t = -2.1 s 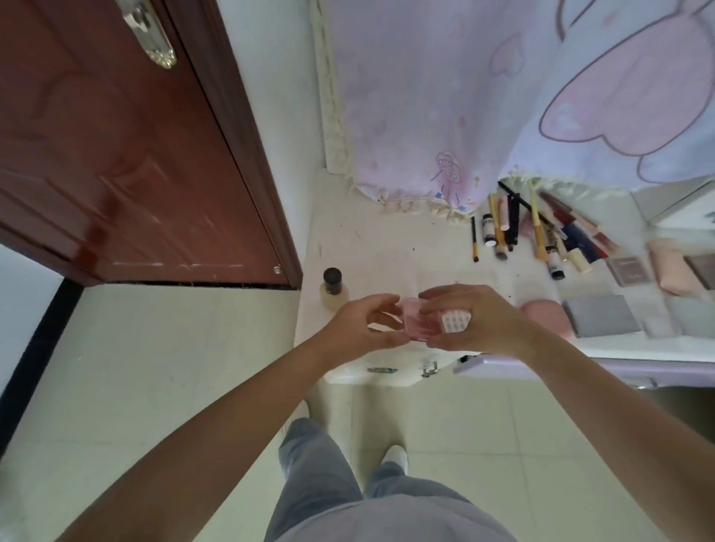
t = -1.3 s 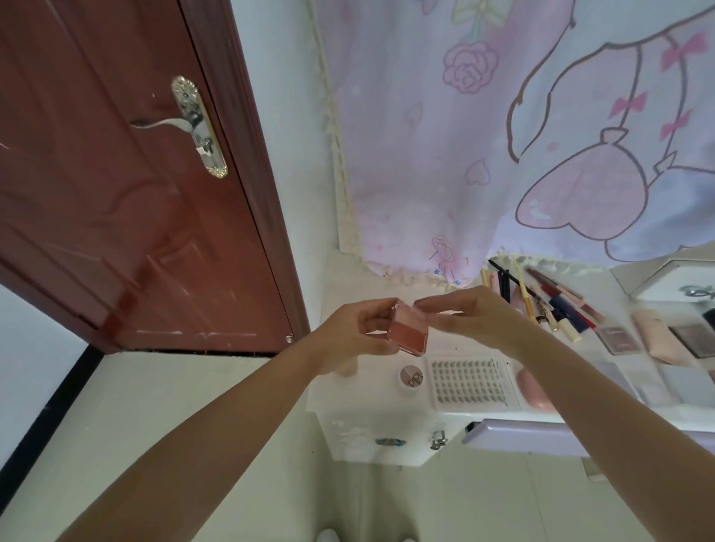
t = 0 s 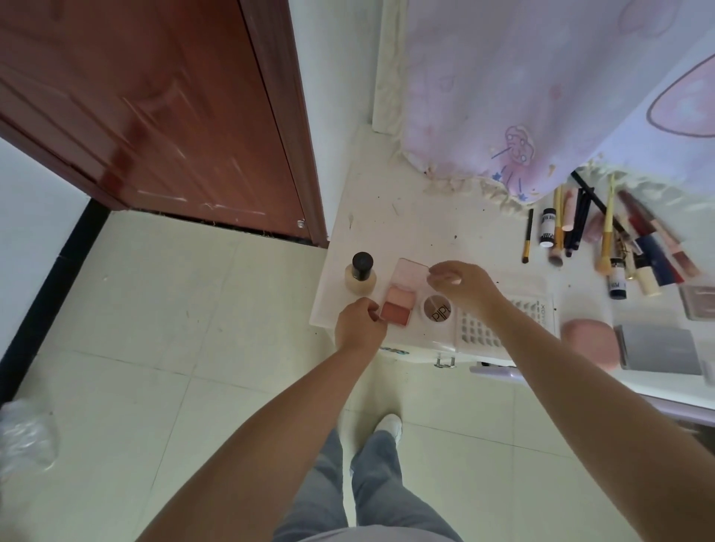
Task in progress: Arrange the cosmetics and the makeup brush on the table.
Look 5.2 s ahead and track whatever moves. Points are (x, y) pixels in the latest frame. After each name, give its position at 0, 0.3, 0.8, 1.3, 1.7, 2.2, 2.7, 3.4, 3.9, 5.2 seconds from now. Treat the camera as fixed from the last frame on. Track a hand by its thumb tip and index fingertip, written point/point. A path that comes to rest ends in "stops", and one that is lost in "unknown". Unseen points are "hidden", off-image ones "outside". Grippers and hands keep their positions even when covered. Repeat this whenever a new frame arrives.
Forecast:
round three-shade concealer pot: (437, 310) (436, 312) (475, 308) (543, 306) (526, 305) (487, 301) (436, 319) (438, 331) (432, 329) (437, 325)
clear round concealer lid with lettering: (437, 307) (436, 309) (469, 307) (531, 295) (524, 301) (498, 304) (474, 322) (474, 301) (439, 295) (436, 297)
left hand: (378, 319)/(376, 307) (375, 328)/(377, 313) (411, 295)/(414, 272) (542, 292)/(519, 271) (539, 292)/(498, 257) (473, 249)/(475, 296) (419, 284)/(439, 330) (416, 314)/(447, 336) (411, 324)/(439, 348) (402, 347)/(395, 323)
right hand: (429, 277)/(426, 271) (426, 323)/(433, 284) (473, 306)/(467, 284) (547, 270)/(494, 307) (537, 261)/(498, 314) (495, 279)/(484, 284) (461, 332)/(460, 289) (472, 317)/(473, 285) (453, 301)/(440, 275) (494, 349)/(485, 283)

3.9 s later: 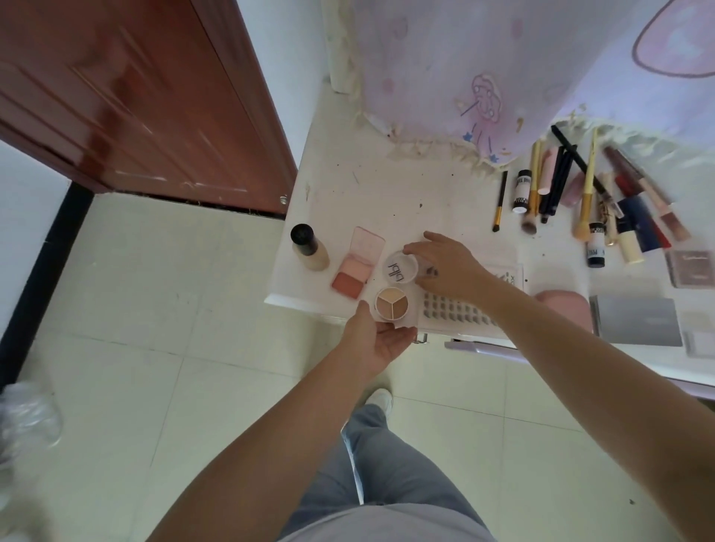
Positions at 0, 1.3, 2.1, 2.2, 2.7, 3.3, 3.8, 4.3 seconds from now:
clear false eyelash box: (469, 302) (465, 301) (575, 267) (678, 221) hidden hidden (541, 317) (526, 327)
left hand: (369, 299)/(400, 324) (356, 324)/(351, 299) (474, 302)/(481, 172) (506, 273)/(535, 109) outside (534, 100)/outside (443, 333)/(424, 277) (446, 344)/(429, 307)
right hand: (414, 274)/(402, 247) (456, 324)/(448, 254) (527, 311)/(530, 205) (570, 288)/(582, 162) outside outside (530, 192)/(522, 200) (504, 207)/(494, 210)

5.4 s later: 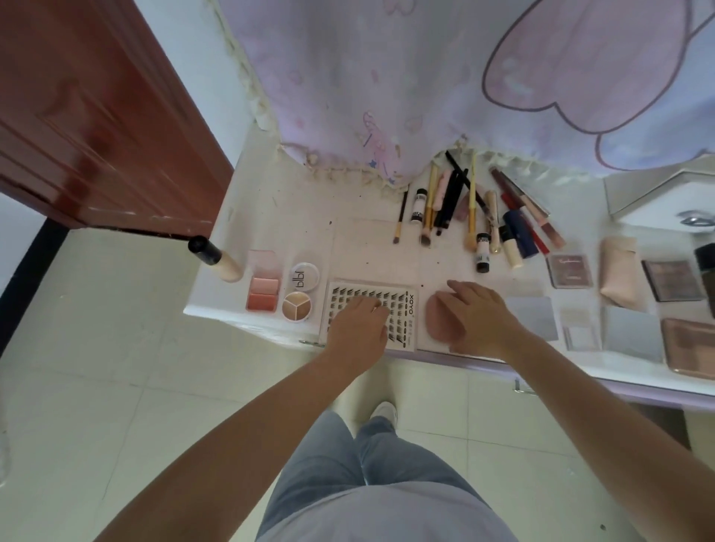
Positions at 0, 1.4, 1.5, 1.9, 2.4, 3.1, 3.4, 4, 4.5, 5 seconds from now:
rounded pink powder compact: (447, 317) outside outside outside outside (418, 164) (434, 292) (468, 320) (464, 321) (480, 321)
left hand: (381, 319)/(383, 303) outside outside outside (413, 79)/outside (399, 216)/(437, 135) (423, 320)/(430, 277) (440, 337)/(431, 304) (437, 339)/(429, 308) (476, 285)/(466, 257)
right hand: (444, 344)/(435, 287) outside outside outside (440, 84)/outside (457, 184)/(455, 137) (472, 267)/(461, 251) (475, 269)/(468, 279) (501, 306)/(496, 276) (542, 329)/(528, 292)

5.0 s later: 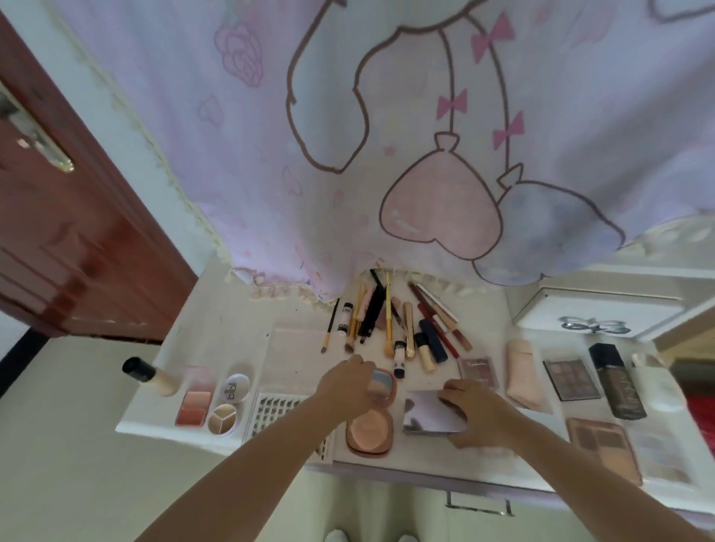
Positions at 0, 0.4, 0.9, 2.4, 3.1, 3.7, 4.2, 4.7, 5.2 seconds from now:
rectangular silver powder compact: (436, 412) (472, 270) (486, 209) (448, 306) (431, 413) (445, 435) stops
left hand: (378, 393)/(374, 365) (437, 294)/(444, 252) (450, 244)/(461, 179) (450, 337)/(441, 285) (409, 421)/(410, 373) (410, 440)/(407, 420) (405, 442)/(401, 435) (429, 443)/(432, 417) (460, 432)/(454, 407)
right hand: (443, 435)/(435, 396) (479, 298)/(476, 261) (489, 254)/(483, 188) (439, 347)/(428, 305) (449, 419)/(436, 388) (438, 401)/(451, 419) (430, 383)/(443, 400) (503, 437)/(498, 410) (495, 437)/(484, 400)

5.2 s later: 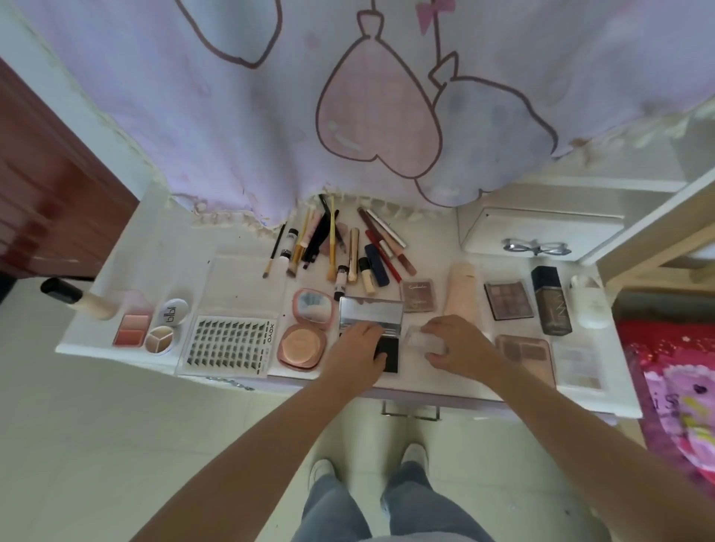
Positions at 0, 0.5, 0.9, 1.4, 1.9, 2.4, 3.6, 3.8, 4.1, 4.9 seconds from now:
small clear case with white powder: (425, 343) (454, 294) (439, 337) (421, 359) stops
square silver contour compact: (465, 354) (465, 354) (465, 354) (465, 354) (463, 348) (513, 279) (512, 169) (526, 175) (504, 261) (475, 368)
left hand: (385, 345)/(383, 324) (428, 290)/(431, 271) (415, 338)/(415, 330) (374, 348)/(373, 345) (396, 344)/(391, 351) (480, 306)/(486, 249) (487, 173)/(479, 161) (478, 191)/(475, 161) (475, 283)/(481, 236) (445, 380)/(443, 367)
right hand: (423, 351)/(418, 320) (469, 291)/(455, 277) (440, 300)/(443, 314) (421, 327)/(420, 329) (458, 379)/(456, 332) (501, 314)/(493, 273) (534, 175)/(520, 187) (526, 176)/(507, 168) (523, 221)/(511, 224) (484, 312)/(489, 330)

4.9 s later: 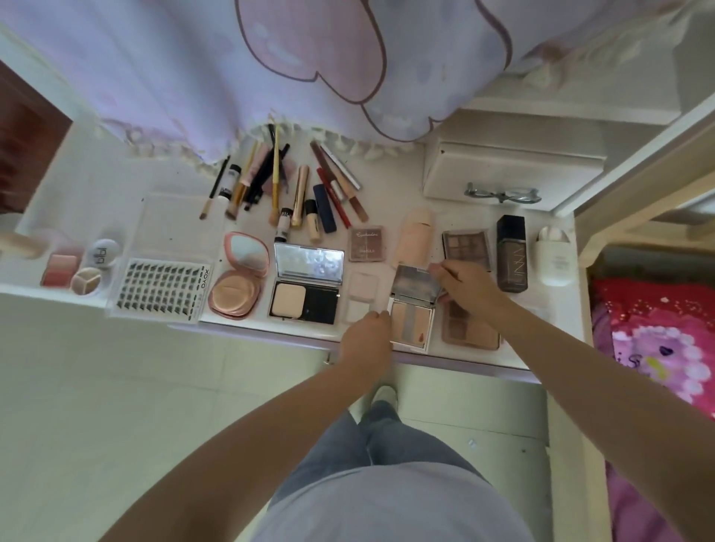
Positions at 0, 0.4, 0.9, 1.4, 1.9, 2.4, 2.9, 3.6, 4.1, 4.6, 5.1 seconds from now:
pinkish-brown four-pan palette: (470, 325) (470, 325) (473, 320) (535, 241) outside outside (461, 264) (483, 342) (483, 336) (487, 340) (487, 340)
clear pale eyeshadow palette: (529, 324) (529, 324) (529, 324) (529, 324) (529, 324) (529, 324) (529, 324) (529, 324) (529, 324) (523, 327) (623, 279)
left hand: (382, 334)/(383, 321) (388, 330)/(383, 317) (397, 323)/(395, 302) (478, 270)/(514, 190) (491, 17)/outside (445, 67)/outside (417, 279)/(442, 239) (447, 355)/(440, 341) (439, 347)/(436, 346) (454, 346)/(453, 329) (596, 311)/(626, 251)
right hand: (428, 265)/(436, 284) (423, 255)/(426, 273) (471, 346)/(457, 289) (513, 289)/(496, 214) (527, 44)/outside outside (544, 172)/(513, 222) (484, 268)/(489, 288) (481, 254)/(491, 273) (528, 354)/(525, 314) (626, 318)/(613, 266)

